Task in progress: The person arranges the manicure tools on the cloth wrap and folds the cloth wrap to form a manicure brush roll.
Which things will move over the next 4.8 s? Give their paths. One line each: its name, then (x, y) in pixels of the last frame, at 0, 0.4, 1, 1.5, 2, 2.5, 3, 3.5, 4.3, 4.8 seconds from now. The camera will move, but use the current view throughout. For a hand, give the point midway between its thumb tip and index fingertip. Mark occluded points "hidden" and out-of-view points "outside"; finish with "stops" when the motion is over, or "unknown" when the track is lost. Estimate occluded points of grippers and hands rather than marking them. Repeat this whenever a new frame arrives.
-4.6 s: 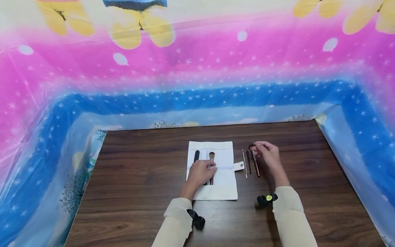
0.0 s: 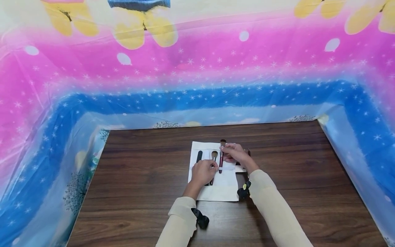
red-handled brush: (222, 156) (221, 156) (221, 162) (221, 168) stops
thin red cuticle tool: (251, 162) (251, 162) (251, 162) (251, 162) (251, 162) (251, 162) (251, 162) (253, 162) (251, 157) (247, 149)
right hand: (216, 148) (216, 146) (215, 153) (218, 160) (229, 150) (246, 151) (244, 156) (246, 156) (245, 150) (241, 145)

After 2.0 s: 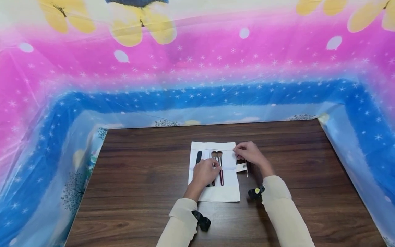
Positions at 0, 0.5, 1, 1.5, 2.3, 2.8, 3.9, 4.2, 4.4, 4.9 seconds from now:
thin red cuticle tool: hidden (250, 161) (251, 161) (252, 161) (250, 156) (246, 148) (227, 155) (226, 159) stops
right hand: (228, 149) (245, 150) (243, 155) (245, 155) (245, 149) (240, 144) (222, 149) (221, 153) (221, 155) (219, 150)

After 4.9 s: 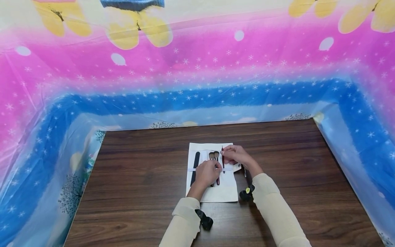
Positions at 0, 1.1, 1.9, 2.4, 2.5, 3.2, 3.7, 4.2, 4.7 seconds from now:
thin red cuticle tool: (223, 160) (224, 169) stops
silver metal cuticle pusher: (244, 165) (244, 165) (244, 165) (244, 165) (244, 163) (246, 161) (241, 147) (233, 150) (231, 151)
right hand: (217, 151) (219, 158) (225, 153) (239, 156) (239, 158) (239, 155) (236, 142) (227, 146) (226, 148)

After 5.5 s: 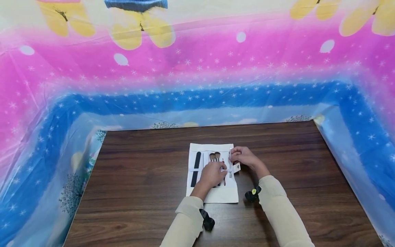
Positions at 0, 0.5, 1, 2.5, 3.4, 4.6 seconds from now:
thin red cuticle tool: (224, 173) (224, 173) (224, 173) (224, 173) (224, 173) (224, 164)
silver metal cuticle pusher: (230, 163) (231, 164) (231, 173) (230, 173) (230, 173) (229, 161)
left hand: (222, 168) (221, 168) (221, 168) (186, 142) (190, 144) (181, 161)
right hand: (225, 154) (225, 150) (226, 160) (236, 173) (227, 197) (240, 174)

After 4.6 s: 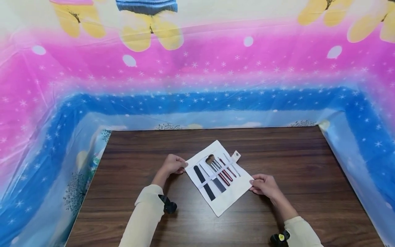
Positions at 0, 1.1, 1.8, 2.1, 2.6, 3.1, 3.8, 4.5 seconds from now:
white cloth wrap: (218, 177) (220, 175) (221, 173) (221, 173) (221, 173) (221, 173) (220, 174) (219, 169)
thin red cuticle tool: (227, 167) (225, 162) (220, 159) stops
silver metal cuticle pusher: (232, 164) (226, 157) (220, 154) stops
left hand: (184, 162) (187, 180) (192, 190) (192, 190) (187, 183) (190, 183) (189, 181) (189, 179)
right hand: (244, 177) (244, 156) (237, 147) (236, 146) (245, 160) (244, 178) (240, 182) (243, 175)

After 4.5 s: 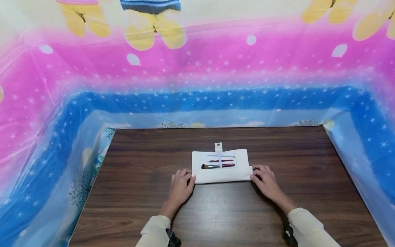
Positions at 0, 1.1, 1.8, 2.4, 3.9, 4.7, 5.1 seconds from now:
left hand: (191, 177) (196, 175) (195, 174) (193, 168) (192, 156) (213, 162) (213, 163)
right hand: (245, 174) (237, 172) (238, 169) (237, 163) (239, 158) (232, 147) (217, 143)

